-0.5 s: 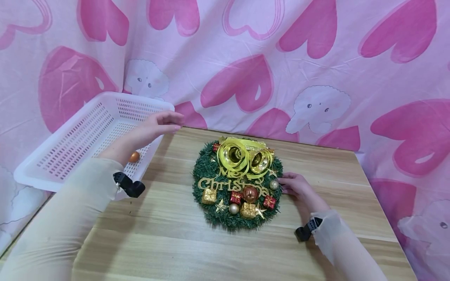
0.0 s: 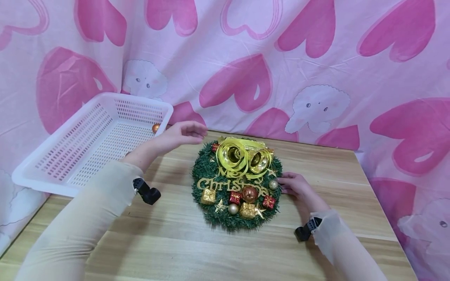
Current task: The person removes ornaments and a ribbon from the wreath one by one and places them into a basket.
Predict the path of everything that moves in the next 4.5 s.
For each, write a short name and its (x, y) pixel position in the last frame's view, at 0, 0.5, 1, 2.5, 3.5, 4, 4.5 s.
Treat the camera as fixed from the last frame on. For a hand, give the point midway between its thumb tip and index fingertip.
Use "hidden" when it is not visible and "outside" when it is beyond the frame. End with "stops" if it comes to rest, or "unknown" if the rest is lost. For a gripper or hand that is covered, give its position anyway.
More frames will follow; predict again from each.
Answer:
large shiny copper bauble: (250, 194) (250, 194) (250, 194) (249, 194) (249, 191) (245, 177) (235, 165)
left hand: (205, 136) (223, 153) (236, 163) (253, 194) (252, 193) (247, 178) (237, 166)

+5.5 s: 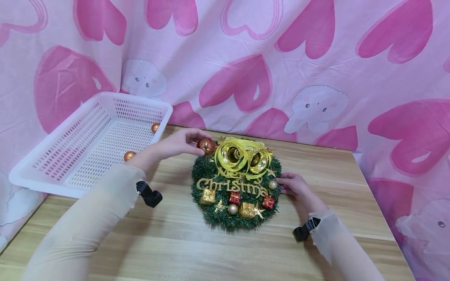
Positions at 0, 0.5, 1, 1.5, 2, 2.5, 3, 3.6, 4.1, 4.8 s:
large shiny copper bauble: (206, 147) (191, 138) (169, 127) (149, 122) (135, 118) (131, 121) (128, 126) (130, 140) (148, 142) (148, 142)
left hand: (208, 146) (191, 137) (169, 125) (148, 119) (133, 116) (129, 118) (125, 126) (126, 136) (127, 126) (153, 123)

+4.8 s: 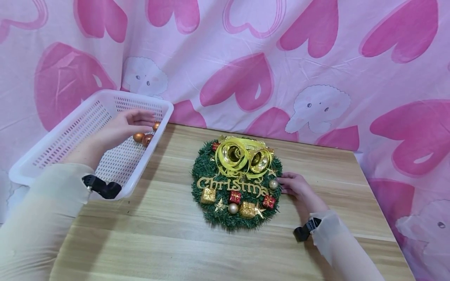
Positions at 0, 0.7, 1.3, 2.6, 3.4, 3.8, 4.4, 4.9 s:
left hand: (153, 122) (185, 139) (210, 164) (231, 209) (234, 211) stops

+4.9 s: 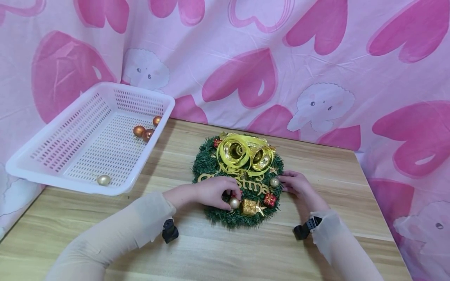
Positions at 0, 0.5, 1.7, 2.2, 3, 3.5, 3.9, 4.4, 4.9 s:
small pale gold bauble: (234, 203) (233, 198) (222, 172) (216, 161) (197, 142) (178, 130) (159, 124) (144, 122) (135, 125)
left hand: (235, 207) (235, 202) (224, 175) (218, 164) (198, 143) (178, 131) (159, 127) (144, 124) (135, 125)

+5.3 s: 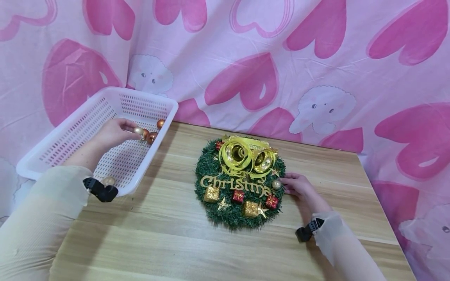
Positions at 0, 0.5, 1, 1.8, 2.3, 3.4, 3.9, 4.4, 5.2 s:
small pale gold bauble: (138, 132) (143, 150) stops
left hand: (139, 132) (141, 130) (157, 122) (202, 129) (229, 142) (264, 161) (276, 173) (284, 181) (281, 189)

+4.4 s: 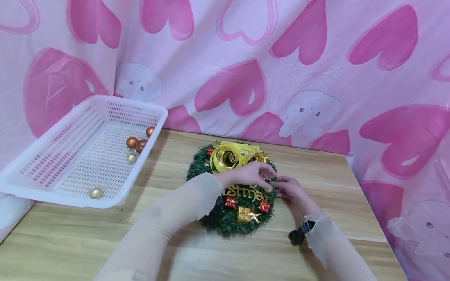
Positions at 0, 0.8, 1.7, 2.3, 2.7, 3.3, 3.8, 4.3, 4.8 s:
small pale gold bauble: (269, 188) (268, 189) (268, 185) (269, 176) (265, 169) (257, 161) (244, 151) (229, 140) (209, 130)
left hand: (275, 184) (273, 192) (272, 189) (273, 179) (270, 172) (262, 163) (250, 152) (234, 142) (213, 130)

